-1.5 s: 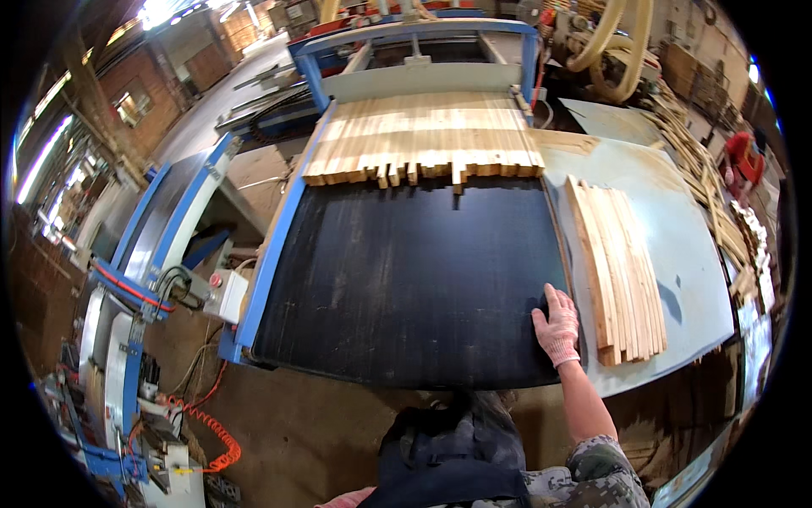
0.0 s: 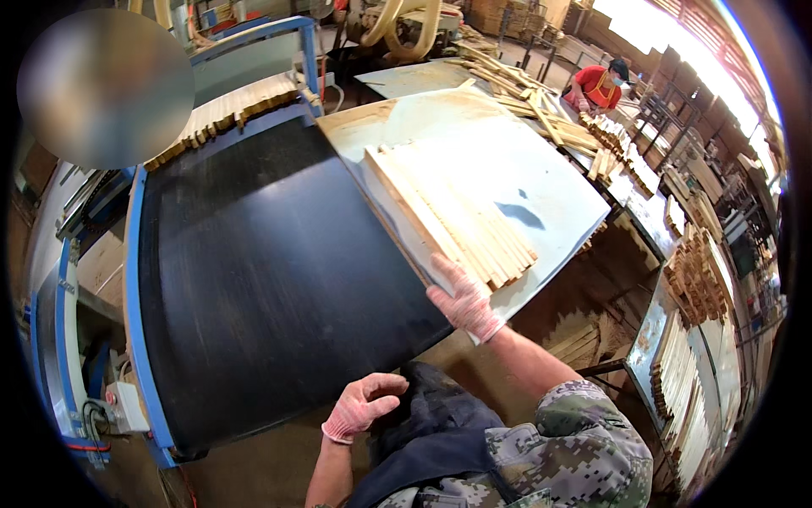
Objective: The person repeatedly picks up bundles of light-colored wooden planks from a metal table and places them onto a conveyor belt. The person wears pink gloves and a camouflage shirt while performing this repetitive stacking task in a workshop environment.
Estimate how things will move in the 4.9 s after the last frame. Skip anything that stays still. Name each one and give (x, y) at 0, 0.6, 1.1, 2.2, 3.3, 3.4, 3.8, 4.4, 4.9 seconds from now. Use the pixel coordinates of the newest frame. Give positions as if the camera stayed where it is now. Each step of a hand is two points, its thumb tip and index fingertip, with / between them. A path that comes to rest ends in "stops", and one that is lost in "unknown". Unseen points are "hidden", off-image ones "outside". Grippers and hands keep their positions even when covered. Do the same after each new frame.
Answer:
small bundle of wooden planks: (450, 213) (456, 216) (372, 238) (172, 333) stops
wide bundle of wooden planks: hidden (672, 361) (672, 361) (672, 361) (672, 361) (672, 361) (672, 361) (672, 364) (636, 361)
left hand: (397, 402)/(401, 383) (447, 295)/(425, 256) (377, 321)/(346, 291) (334, 402)/(336, 380) (497, 344)/(492, 346) (528, 326)/(524, 329) (619, 323)/(613, 323) (643, 337)/(642, 326) (645, 327)/(643, 314)
right hand: (433, 290)/(438, 255) (477, 208)/(482, 217) (398, 250)/(412, 248) (332, 414)/(326, 409) (548, 433)/(542, 435) (570, 422)/(563, 424) (615, 418)/(612, 426) (644, 439)/(646, 441) (658, 411)/(658, 414)

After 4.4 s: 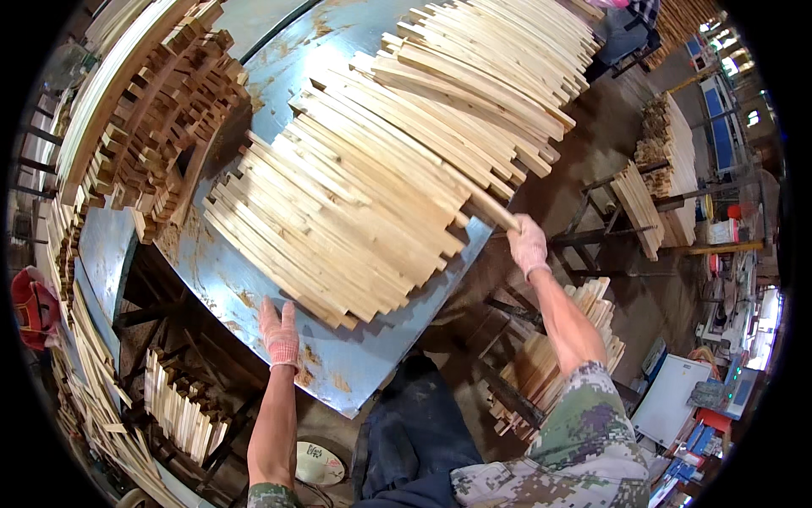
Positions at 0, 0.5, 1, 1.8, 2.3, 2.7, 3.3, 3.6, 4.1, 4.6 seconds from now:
wide bundle of wooden planks: (340, 210) (332, 228) (320, 234) (321, 349) (258, 464) outside outside outside outside outside
left hand: (288, 307)/(265, 299) (266, 294)/(244, 290) (264, 287)/(249, 282) (300, 397)/(290, 377) outside outside outside outside outside outside
right hand: (510, 235)/(513, 221) (462, 238)/(463, 213) (407, 193)/(410, 177) (440, 297)/(432, 284) (289, 461)/(268, 430) outside outside outside outside outside

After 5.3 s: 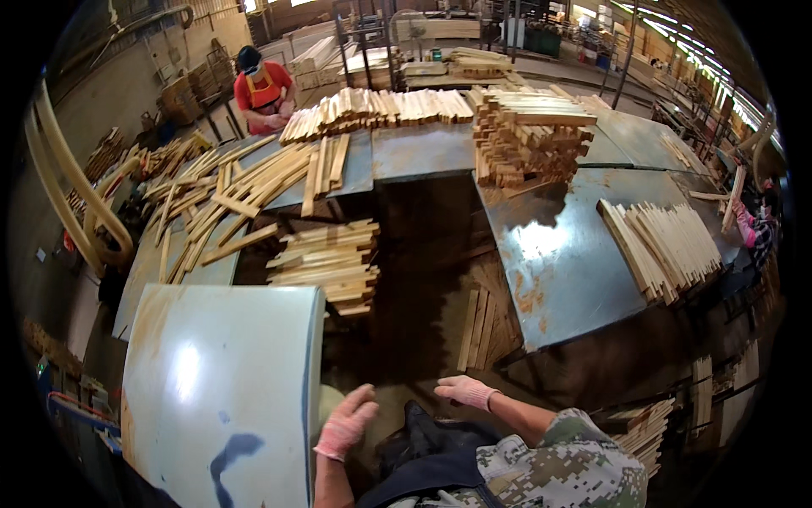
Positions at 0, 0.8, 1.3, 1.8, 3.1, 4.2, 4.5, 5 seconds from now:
wide bundle of wooden planks: (425, 105) (425, 105) (425, 105) (425, 105) (424, 129) (420, 154) (419, 165) (417, 167)
left hand: (371, 408)/(368, 391) (416, 241)/(409, 243) (400, 190)/(397, 196) (399, 139)/(386, 141) (392, 171)/(385, 170) (392, 173)/(376, 175) (391, 179)/(378, 182) (390, 179)/(381, 187)
right hand: (437, 391)/(444, 398) (472, 287)/(476, 286) (433, 187)/(446, 185) (445, 131)/(459, 124) (463, 174)/(476, 164) (462, 174)/(470, 183) (466, 185)/(472, 197) (465, 184)/(465, 195)

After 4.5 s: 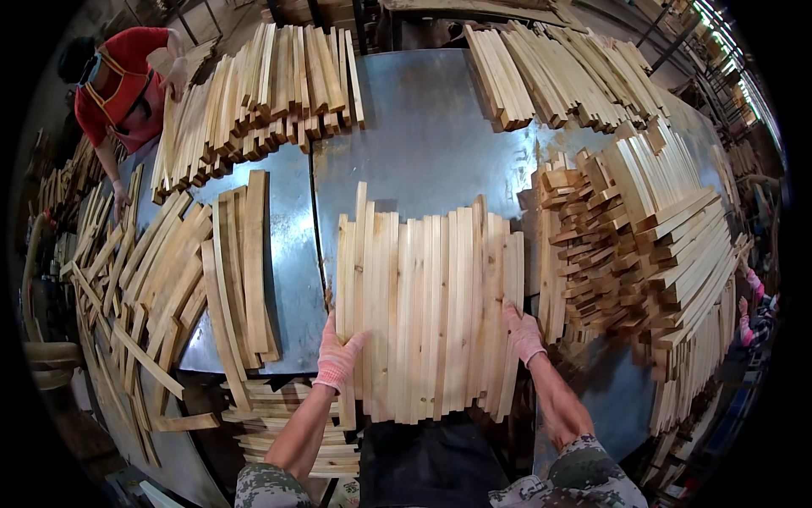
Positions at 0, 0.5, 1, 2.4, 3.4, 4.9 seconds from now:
wide bundle of wooden planks: (428, 314) (426, 329) (334, 403) outside outside hidden
left hand: (368, 333)/(339, 311) (368, 355)/(349, 340) (318, 470)/(286, 448) outside unknown
right hand: (508, 307)/(510, 316) (507, 309)/(501, 312) (448, 319)/(434, 316) outside unknown

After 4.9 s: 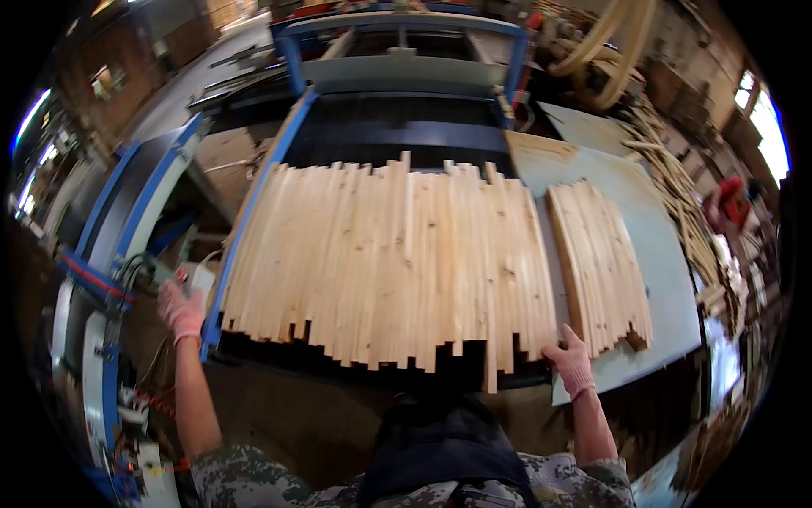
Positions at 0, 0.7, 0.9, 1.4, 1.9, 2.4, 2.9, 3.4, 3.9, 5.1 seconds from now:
medium bundle of wooden planks: (599, 264) (599, 264) (599, 264) (599, 264) (599, 264) (606, 258) (594, 259) (568, 267) (387, 258) (455, 242)
single wooden plank: (543, 264) (549, 262) (566, 282) (567, 279) (576, 277) hidden hidden hidden hidden hidden
left hand: (195, 294)/(163, 281) (192, 295)/(166, 276) (189, 301)/(163, 280) (399, 337)/(404, 311) (559, 368)/(563, 309) (573, 361)/(581, 305) (573, 297)/(548, 268) (551, 296)/(516, 266) (363, 290)/(336, 254) (522, 339)/(522, 326)
right hand: (545, 348)/(560, 326) (568, 334)/(583, 308) (590, 355)/(600, 328) (569, 356)/(596, 336) (641, 343)/(660, 349) (638, 314)/(646, 309) (627, 250)/(624, 264) (602, 256)/(604, 271) (453, 261)/(459, 265) (505, 434)/(504, 424)

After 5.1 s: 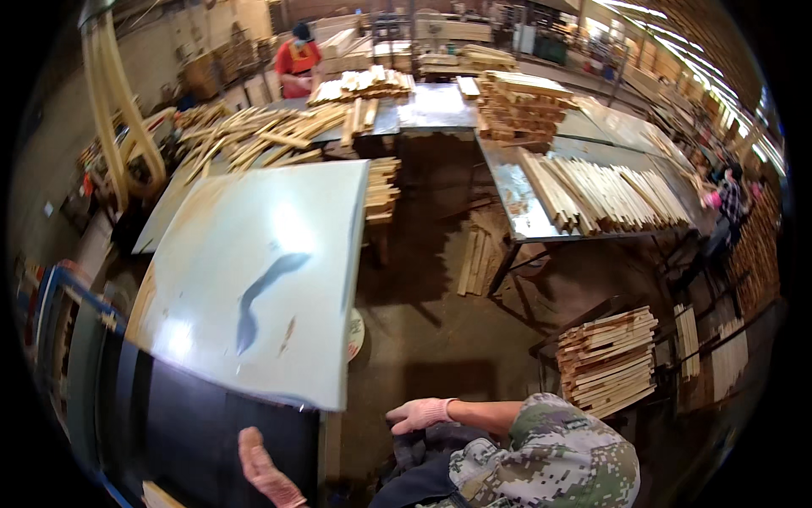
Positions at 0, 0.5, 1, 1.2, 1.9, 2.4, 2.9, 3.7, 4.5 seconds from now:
handful of wooden planks: hidden (541, 191) (541, 191) (541, 191) (556, 198) (559, 197) (549, 195) (557, 198) (628, 359)
left hand: (255, 449)/(251, 435) (449, 334)/(440, 325) (439, 265)/(431, 263) (468, 241)/(462, 242) (563, 213)/(555, 217) (571, 203)/(566, 210) (559, 202)/(544, 199) (532, 217)/(526, 224) (505, 250)/(501, 254)
right hand: (397, 432)/(392, 424) (494, 367)/(494, 372) (514, 327)/(517, 330) (519, 286)/(523, 294) (583, 199)/(592, 198) (577, 197)/(581, 205) (568, 206)/(574, 210) (560, 195)/(573, 194) (611, 361)/(632, 378)

